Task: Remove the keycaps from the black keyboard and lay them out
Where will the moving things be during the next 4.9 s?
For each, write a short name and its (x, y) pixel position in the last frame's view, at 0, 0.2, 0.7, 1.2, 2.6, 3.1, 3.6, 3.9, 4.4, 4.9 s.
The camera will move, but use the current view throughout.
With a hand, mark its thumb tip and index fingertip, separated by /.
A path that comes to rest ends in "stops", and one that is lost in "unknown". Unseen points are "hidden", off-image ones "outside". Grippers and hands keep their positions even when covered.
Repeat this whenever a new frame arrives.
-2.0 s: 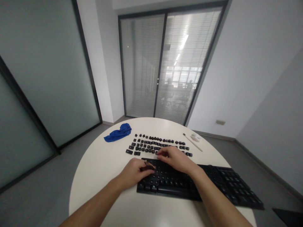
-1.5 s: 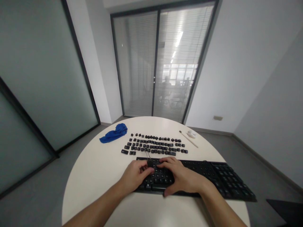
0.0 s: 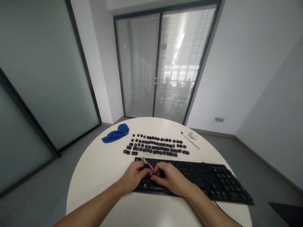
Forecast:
black keyboard: (188, 179) (188, 179) (188, 179) (188, 179) (188, 179) (186, 179) (181, 182) stops
wire keycap puller: (147, 165) (147, 164) (147, 166) (146, 166) (142, 172) (146, 166) (149, 164) (148, 171) (149, 174) (149, 176)
black keycap: hidden hidden (154, 169) (154, 165) (139, 152) stops
left hand: (151, 170)/(153, 176) (151, 168)/(152, 173) (151, 170)/(153, 172) (149, 171)/(151, 173) (145, 180)/(148, 180) (150, 174)/(150, 176) (150, 171)/(149, 176) (150, 179)/(150, 179) (151, 181)/(148, 183) (151, 181)/(152, 184)
right hand: (152, 179)/(153, 177) (152, 178)/(153, 175) (153, 174)/(150, 171) (154, 166)/(151, 163) (139, 155)/(138, 151) (165, 191)/(157, 169) (158, 198)/(150, 174) (156, 200)/(148, 175) (153, 197)/(148, 177) (150, 193)/(150, 186)

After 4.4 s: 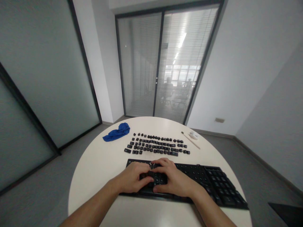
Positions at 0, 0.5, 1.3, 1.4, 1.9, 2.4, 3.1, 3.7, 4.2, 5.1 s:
black keyboard: (181, 182) (181, 182) (181, 182) (181, 182) (181, 182) (181, 182) (181, 182) (181, 182) (176, 182) (174, 181)
wire keycap puller: (151, 172) (151, 174) (147, 166) (147, 165) (146, 164) (146, 173) (144, 173) (145, 169) (147, 164) (147, 175)
black keycap: hidden hidden (153, 171) (154, 170) (153, 165) (150, 158) (142, 153) stops
left hand: (152, 179)/(150, 181) (153, 179)/(154, 183) (151, 169)/(152, 171) (150, 169)/(153, 170) (149, 168)/(153, 170) (150, 179)/(151, 178) (149, 179)/(150, 178) (148, 176)/(151, 175) (149, 172)/(144, 176) (148, 183)/(142, 184)
right hand: (155, 194)/(150, 175) (152, 191)/(151, 184) (153, 175)/(152, 172) (153, 173)/(152, 171) (153, 166)/(151, 164) (152, 160)/(148, 159) (144, 152)/(143, 152) (152, 163)/(149, 155) (161, 198)/(151, 164) (151, 199)/(145, 174)

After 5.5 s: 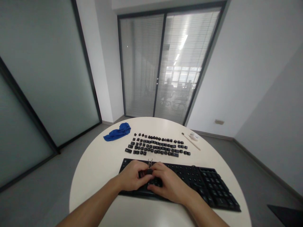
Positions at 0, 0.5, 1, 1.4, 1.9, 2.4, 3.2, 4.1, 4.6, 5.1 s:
wire keycap puller: (149, 170) (149, 171) (148, 167) (147, 163) (147, 163) (145, 166) (142, 166) (143, 162) stops
black keycap: hidden hidden hidden (151, 172) (154, 169) (155, 166) stops
right hand: (150, 189)/(149, 183) (150, 187)/(152, 185) (148, 185)/(150, 187) (150, 179)/(148, 177) (153, 173)/(150, 167) (154, 168)/(152, 164) (155, 167)/(153, 163) stops

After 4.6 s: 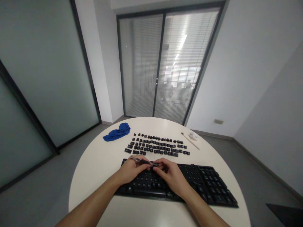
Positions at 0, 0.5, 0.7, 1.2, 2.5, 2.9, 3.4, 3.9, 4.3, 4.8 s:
wire keycap puller: (144, 162) (143, 163) (142, 164) (141, 167) (144, 164) (148, 164) (150, 165) (152, 170) (154, 178) (153, 172)
black keycap: (156, 165) (155, 164) (155, 161) (155, 159) (148, 154) stops
left hand: (149, 165)/(152, 166) (150, 166)/(154, 166) (150, 167)/(154, 167) (148, 172)/(150, 173) (149, 170)/(149, 173) (151, 172)/(148, 177) (152, 172)/(150, 176) (155, 178)/(154, 179) (156, 184)/(154, 185) (156, 178)/(155, 182)
right hand: (154, 167)/(153, 164) (155, 165)/(153, 162) (157, 163)/(154, 158) (154, 162)/(151, 158) (154, 157)/(153, 155) (166, 192)/(157, 168) (167, 204)/(156, 171) (167, 203)/(156, 171) (161, 197)/(155, 176) (157, 199)/(155, 183)

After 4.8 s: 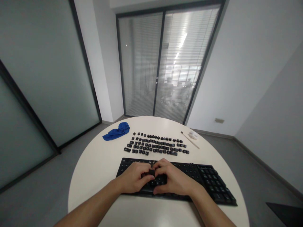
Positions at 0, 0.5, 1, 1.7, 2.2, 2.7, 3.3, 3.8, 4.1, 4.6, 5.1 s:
wire keycap puller: (151, 171) (148, 165) (146, 161) (145, 161) (142, 161) (144, 163) (145, 162) (145, 162) (145, 160) (147, 164) (151, 172)
black keycap: hidden hidden (153, 170) (154, 164) (156, 158) (152, 153) (148, 154) stops
left hand: (154, 177)/(152, 180) (151, 170)/(152, 175) (151, 165)/(153, 168) (150, 164)/(155, 165) (148, 164)/(152, 165) (148, 169)/(144, 174) (148, 168)/(142, 175) (149, 167)/(145, 174) (149, 166)/(147, 172) (150, 171)/(149, 176) (153, 178)/(151, 180)
right hand: (154, 197)/(153, 181) (151, 186)/(150, 179) (151, 174)/(150, 170) (154, 165)/(152, 162) (157, 160)/(155, 156) (152, 155)/(150, 152) (150, 155)/(148, 152) (160, 178)/(156, 164) (161, 195)/(153, 166) (156, 193)/(151, 165) (154, 192)/(151, 177)

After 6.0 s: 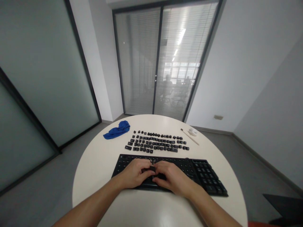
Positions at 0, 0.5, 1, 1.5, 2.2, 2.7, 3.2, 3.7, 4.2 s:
wire keycap puller: (152, 168) (147, 157) stops
black keycap: hidden (154, 166) (157, 163) (159, 157) (154, 152) stops
left hand: (154, 172)/(153, 177) (151, 160)/(153, 164) (153, 164)/(157, 166) (152, 164)/(154, 166) (152, 164)/(152, 167) (152, 164)/(152, 167) stops
right hand: (154, 181)/(152, 179) (155, 173)/(151, 166) (156, 168)/(152, 163) (158, 159)/(156, 156) (155, 153)/(155, 151) stops

